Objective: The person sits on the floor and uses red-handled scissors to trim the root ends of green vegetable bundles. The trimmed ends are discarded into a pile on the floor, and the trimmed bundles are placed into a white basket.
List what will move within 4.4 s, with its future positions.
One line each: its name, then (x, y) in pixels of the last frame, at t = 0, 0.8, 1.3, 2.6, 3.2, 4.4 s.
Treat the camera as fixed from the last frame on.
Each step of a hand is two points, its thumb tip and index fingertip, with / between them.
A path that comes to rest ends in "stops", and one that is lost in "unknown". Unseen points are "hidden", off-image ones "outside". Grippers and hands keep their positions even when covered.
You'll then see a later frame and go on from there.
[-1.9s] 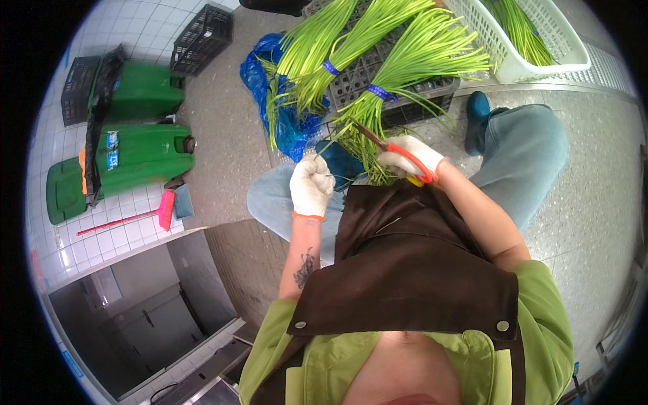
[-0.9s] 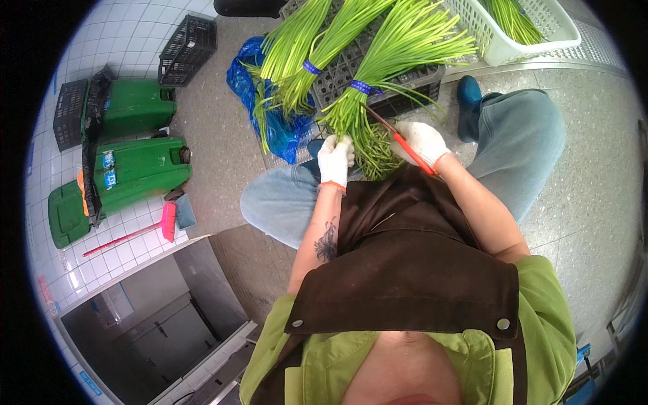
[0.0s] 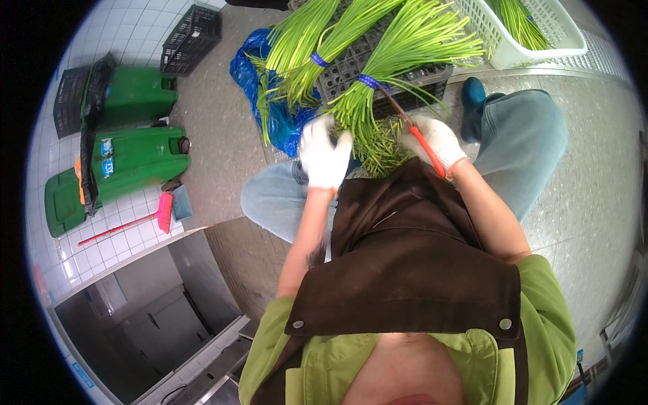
red-handled scissors: (413, 129) (452, 107) (437, 104) (395, 76) (381, 112) (386, 121)
banded bundle of green stalks: (387, 61) (399, 59) (384, 59) (374, 63) (371, 66) (368, 60)
left hand: (345, 135)/(330, 120) (366, 54)/(403, 83) (359, 58)/(400, 82) (326, 115)/(325, 114) (317, 111)/(318, 112) (346, 96)/(344, 94)
right hand: (404, 138)/(407, 132) (434, 108)/(442, 96) (417, 104)/(422, 97) (372, 71)/(382, 70) (374, 113)/(385, 108) (377, 132)/(386, 130)

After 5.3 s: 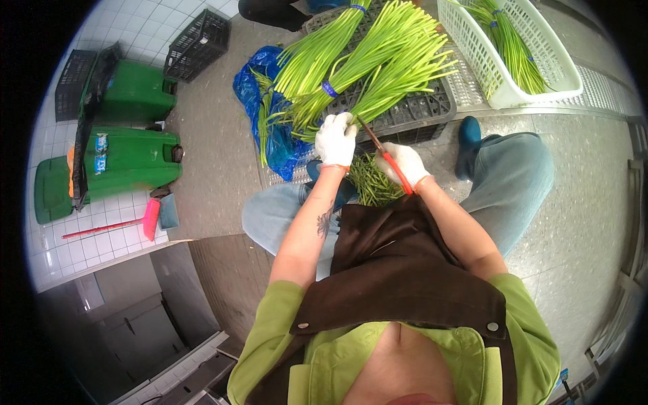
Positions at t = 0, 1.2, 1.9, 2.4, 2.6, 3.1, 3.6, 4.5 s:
red-handled scissors: (385, 153) (398, 151) (428, 131) (486, 138) (551, 67) (519, 28) (442, 94) (427, 121)
banded bundle of green stalks: (383, 93) (389, 94) (387, 102) (463, 122) (525, 76) (511, 44) stops
banded bundle of green stalks: (354, 67) (354, 67) (354, 67) (354, 67) (354, 67) (354, 72) (368, 67) (406, 87)
left hand: (354, 127)/(351, 120) (377, 128)/(355, 96) (386, 132)/(382, 124) (452, 178)/(444, 131) (421, 152)/(417, 128) (348, 118)/(336, 100) (352, 90)/(344, 77) (335, 152)/(325, 140)
right hand: (377, 159)/(381, 156) (392, 156)/(395, 150) (409, 127)/(412, 127) (470, 114)/(451, 104) (528, 40)/(512, 43) (502, 26)/(511, 30) (430, 102)/(438, 83) (413, 132)/(425, 131)

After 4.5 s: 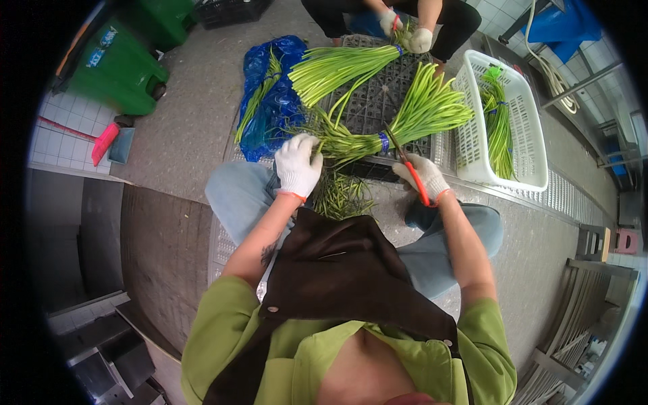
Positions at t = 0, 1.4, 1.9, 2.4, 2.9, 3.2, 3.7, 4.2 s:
red-handled scissors: (407, 163) (388, 188) (386, 194) (405, 186) (392, 177) (390, 177) (391, 186) (373, 199)
left hand: (318, 155)/(316, 141) (349, 156)/(347, 163) (375, 160)/(384, 136) (374, 156)/(379, 150) (371, 131)/(371, 135) (338, 128)/(336, 133) (339, 165)/(337, 155) (346, 161)/(345, 159)
right hand: (393, 168)/(401, 171) (379, 186)/(380, 200) (373, 195)/(377, 200) (393, 182)/(391, 185) (385, 180)/(387, 181) (387, 179)/(389, 182) (385, 187)/(389, 187) (363, 207)/(362, 210)

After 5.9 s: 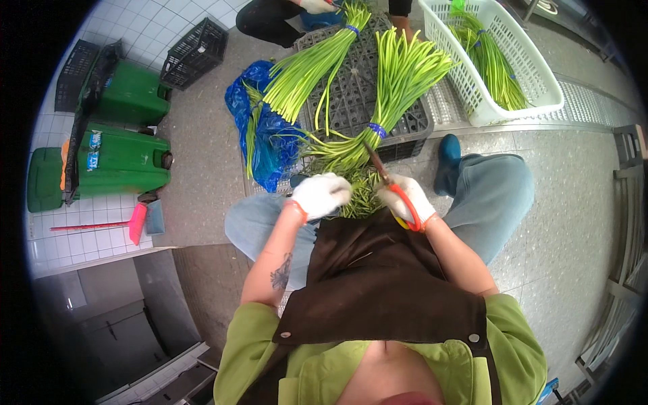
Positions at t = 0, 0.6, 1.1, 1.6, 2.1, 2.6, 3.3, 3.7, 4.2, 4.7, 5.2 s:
red-handled scissors: (389, 183) (390, 190) (385, 190) (378, 189) (378, 189) (396, 181) (376, 148) (362, 146) (367, 141) (386, 193) (377, 186)
banded bundle of green stalks: (389, 107) (391, 109) (383, 116) (384, 117) (384, 116) (384, 116) (387, 113) (373, 118) (372, 115) (370, 122) (368, 121)
left hand: (346, 193)/(345, 189) (352, 157)/(346, 155) (331, 154)/(335, 157) (337, 158)/(343, 165) (347, 161)/(349, 169) (362, 159)/(348, 153) (363, 146)/(354, 147) (356, 158)/(350, 162) (336, 180)/(328, 181) (355, 177)/(354, 184) (343, 161)/(349, 166)
right hand: (381, 193)/(381, 192) (383, 200)/(385, 200) (378, 200)/(377, 203) (371, 199)/(372, 202) (372, 200)/(374, 204) (391, 187)/(393, 185) (378, 146)/(381, 130) (366, 145)/(361, 128) (368, 142)/(365, 122) (375, 201)/(380, 206) (368, 193)/(374, 201)

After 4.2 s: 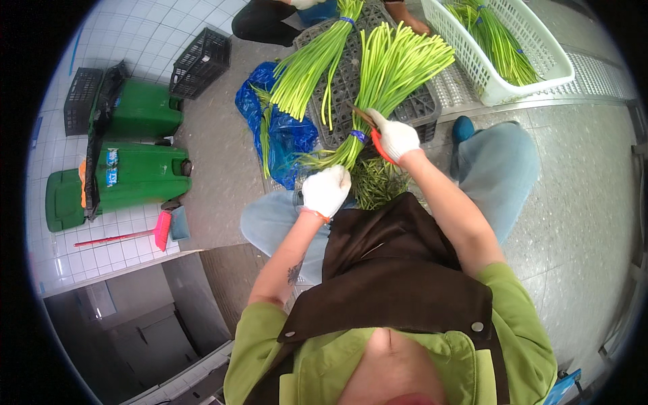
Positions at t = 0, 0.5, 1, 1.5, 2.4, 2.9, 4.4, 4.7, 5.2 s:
red-handled scissors: (375, 132) (397, 183) (388, 176) (384, 179) (395, 163) (413, 154) (406, 164) (405, 181) (405, 169)
banded bundle of green stalks: (375, 105) (373, 112) (372, 112) (370, 121) (369, 121) (383, 99) (400, 98) stops
left hand: (346, 174)/(339, 176) (364, 170)/(365, 176) (352, 154)/(359, 158) (340, 162)/(349, 163) (376, 195)/(364, 180) (370, 132)/(361, 116) (355, 137)/(359, 143) (338, 151)/(342, 153) (356, 156)/(360, 160)
right hand: (375, 132)/(371, 113) (386, 192)/(393, 197) (379, 185)/(386, 191) (375, 185)/(384, 195) (384, 174)/(391, 174) (401, 161)/(408, 158) (396, 167)/(401, 178) (396, 189)/(405, 194) (398, 177)/(401, 185)

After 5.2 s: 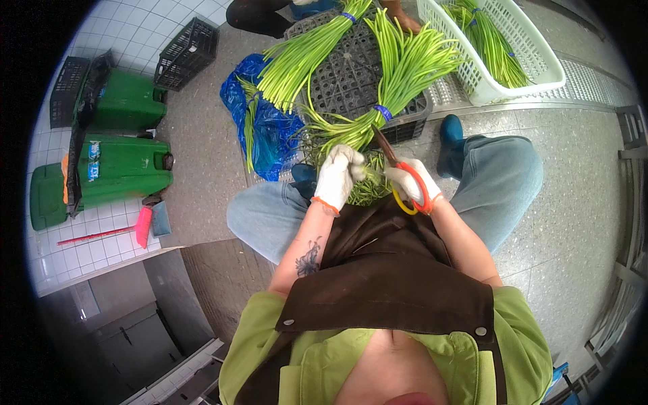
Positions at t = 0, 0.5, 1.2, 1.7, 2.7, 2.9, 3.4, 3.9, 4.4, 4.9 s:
red-handled scissors: (396, 164) (395, 179) (405, 178) (405, 171) (403, 180) (402, 183) (397, 184) (395, 182) (403, 183) (398, 174)
left hand: (346, 149)/(350, 154) (362, 160)/(357, 157) (375, 159)/(362, 152) (377, 156)/(373, 159) (374, 168)/(369, 172) (367, 168)/(355, 158) (354, 164)/(348, 161) (358, 165)/(353, 165) (369, 179)/(361, 168) (370, 163)/(365, 163)
right hand: (388, 172)/(391, 181) (389, 189)/(396, 184) (398, 185)/(409, 180) (403, 175)/(409, 173) (398, 186)/(406, 184) (398, 187)/(406, 186) (394, 192)/(401, 186) (389, 192)/(394, 187) (399, 187)/(406, 184) (396, 179)/(403, 177)

